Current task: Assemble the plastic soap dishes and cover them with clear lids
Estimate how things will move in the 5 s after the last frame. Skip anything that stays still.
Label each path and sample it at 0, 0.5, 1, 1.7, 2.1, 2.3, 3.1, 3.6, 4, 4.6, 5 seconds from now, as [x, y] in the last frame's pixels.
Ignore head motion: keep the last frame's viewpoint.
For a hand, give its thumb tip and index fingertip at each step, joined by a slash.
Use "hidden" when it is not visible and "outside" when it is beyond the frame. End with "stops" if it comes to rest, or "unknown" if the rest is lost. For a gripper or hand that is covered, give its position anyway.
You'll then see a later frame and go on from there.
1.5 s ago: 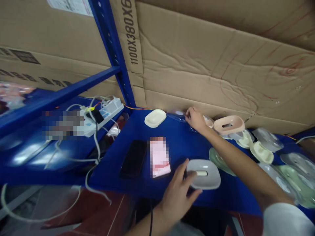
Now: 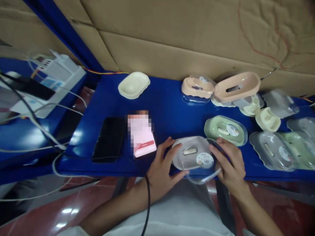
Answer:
gray soap dish with cream insert: [191, 152] [190, 159] [193, 159] [193, 159] [193, 159] [194, 159] [195, 127] stops
clear lid with sticker: [203, 161] [192, 173] [195, 170] [195, 160] [195, 159] [196, 159] [196, 126] stops
cream soap dish tray: [134, 85] [134, 85] [134, 85] [134, 85] [134, 85] [134, 85] [134, 85] [186, 131] [194, 158] [190, 155] [191, 155]
left hand: [186, 167]/[182, 144] [190, 173]/[184, 146] [189, 172]/[185, 146] [189, 173]/[186, 147] [186, 170]/[187, 149] [186, 171]/[187, 148] [177, 167]/[187, 154] [175, 175]/[180, 168] [186, 173]/[188, 167] [180, 168]/[182, 168] [181, 169]/[183, 168]
right hand: [218, 156]/[212, 148] [196, 182]/[199, 149] [198, 170]/[197, 158] [190, 170]/[199, 150] [192, 170]/[197, 149] [200, 168]/[198, 153] [154, 101]/[145, 89] [182, 153]/[172, 143] [206, 164]/[197, 156] [204, 97]/[210, 76] [234, 95]/[231, 93]

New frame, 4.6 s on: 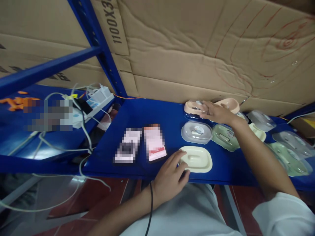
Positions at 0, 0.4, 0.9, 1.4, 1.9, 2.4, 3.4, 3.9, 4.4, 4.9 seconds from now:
peach slotted soap dish: [228, 106] [223, 109] [222, 114] [222, 113] [225, 116] [205, 154] [197, 162] [195, 161] [189, 158] [193, 155]
left hand: [187, 170]/[189, 170] [188, 170]/[189, 170] [188, 171]/[189, 170] [188, 171]/[189, 170] [188, 171]/[190, 168] [187, 171]/[188, 150] unknown
right hand: [202, 115]/[204, 101] [222, 113]/[221, 113] [221, 115]/[217, 112] [220, 120]/[216, 116] [226, 124]/[220, 118] [207, 167]/[203, 162] [196, 174]/[192, 162] [198, 174]/[189, 166] [197, 167]/[188, 159] [201, 163]/[193, 157]

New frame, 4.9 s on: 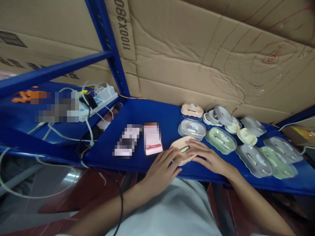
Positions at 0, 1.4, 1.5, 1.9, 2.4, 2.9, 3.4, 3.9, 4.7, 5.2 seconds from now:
peach slotted soap dish: [185, 149] [187, 154] [186, 153] [186, 154] [188, 158] [187, 155] [186, 155] [192, 158] [191, 156] [181, 139]
clear lid with sticker: [192, 109] [189, 152] [188, 151] [187, 153] [189, 156] [189, 154] [187, 153] [193, 157] [192, 155] [182, 137]
left hand: [180, 168]/[184, 158] [175, 166]/[179, 147] [175, 165]/[179, 146] [177, 166]/[179, 146] [177, 168]/[182, 150] [177, 167]/[182, 150] [177, 165]/[179, 152] [182, 170]/[183, 156] [182, 167]/[182, 154] [177, 167]/[182, 162]
right hand: [194, 159]/[187, 154] [196, 166]/[195, 153] [196, 165]/[193, 154] [196, 170]/[188, 160] [196, 171]/[191, 160] [196, 169]/[192, 156] [195, 170]/[189, 159] [204, 174]/[196, 163] [197, 172]/[193, 159] [184, 149]/[183, 136]

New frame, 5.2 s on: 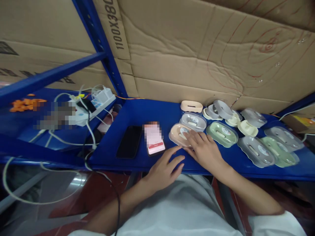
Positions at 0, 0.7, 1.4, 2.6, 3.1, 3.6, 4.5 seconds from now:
peach slotted soap dish: [182, 136] [164, 107] stops
clear lid with sticker: [183, 134] [165, 105] stops
peach slotted soap dish: [191, 106] [189, 123] [187, 143] [189, 151] [189, 151] [186, 147] [191, 156]
cream soap dish tray: [248, 128] [248, 128] [248, 128] [248, 128] [245, 124] [227, 127] hidden
gray soap dish: [223, 109] [223, 109] [223, 109] [241, 111] [245, 112] stops
left hand: [180, 164]/[185, 158] [180, 165]/[184, 162] [180, 164]/[185, 153] [182, 164]/[189, 161] [183, 165]/[189, 161] [172, 165]/[177, 155] [184, 170]/[188, 166]

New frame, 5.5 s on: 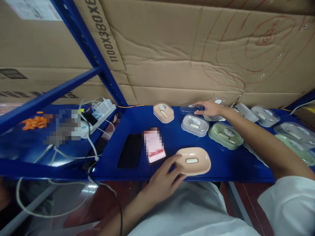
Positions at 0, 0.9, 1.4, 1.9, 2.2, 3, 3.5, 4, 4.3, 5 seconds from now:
gray soap dish with cream insert: [195, 126] [195, 126] [195, 115] [193, 111] stops
clear lid with sticker: [195, 124] [195, 124] [196, 113] [193, 109] stops
peach slotted soap dish: [192, 161] [191, 157] [185, 128] [185, 123] stops
clear lid with sticker: [191, 109] [192, 155] [186, 126] [185, 121] stops
gray slotted soap dish: [218, 112] [218, 112] [218, 112] [216, 112] [188, 149] [180, 156] [173, 153] [189, 165] [195, 153] [191, 154]
cream soap dish tray: [209, 117] [209, 117] [209, 117] [209, 117] [209, 117] [204, 143] [201, 160] hidden hidden hidden
left hand: [183, 175]/[184, 170] [183, 171]/[183, 155] [181, 171]/[183, 158] [181, 171]/[184, 160] [187, 178]/[182, 157] [182, 180]/[179, 163] [176, 173]/[173, 159] [184, 186]/[184, 169] [183, 172]/[188, 160] [182, 168]/[185, 159]
right hand: [195, 112]/[191, 106] [205, 168]/[197, 152] [194, 135]/[191, 124] [215, 113]/[216, 110] [191, 172]/[186, 165] unknown

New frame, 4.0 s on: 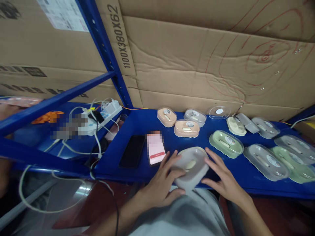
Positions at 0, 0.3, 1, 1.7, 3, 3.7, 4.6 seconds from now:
gray slotted soap dish: [190, 168] [195, 157] [191, 158] [191, 161] [191, 165] [196, 157] [196, 145]
clear lid with sticker: [219, 112] [219, 112] [219, 112] [221, 112] [192, 162] [196, 155] [197, 144]
left hand: [184, 189]/[184, 172] [182, 176]/[189, 164] [181, 172]/[185, 162] [182, 175]/[186, 165] [183, 178]/[185, 158] [182, 176]/[186, 160] [182, 180]/[188, 171]
right hand: [204, 178]/[202, 160] [204, 171]/[202, 162] [220, 139]/[212, 129] [223, 115]/[224, 109] [204, 175]/[197, 167] [204, 167]/[199, 157] [237, 130]/[237, 127]

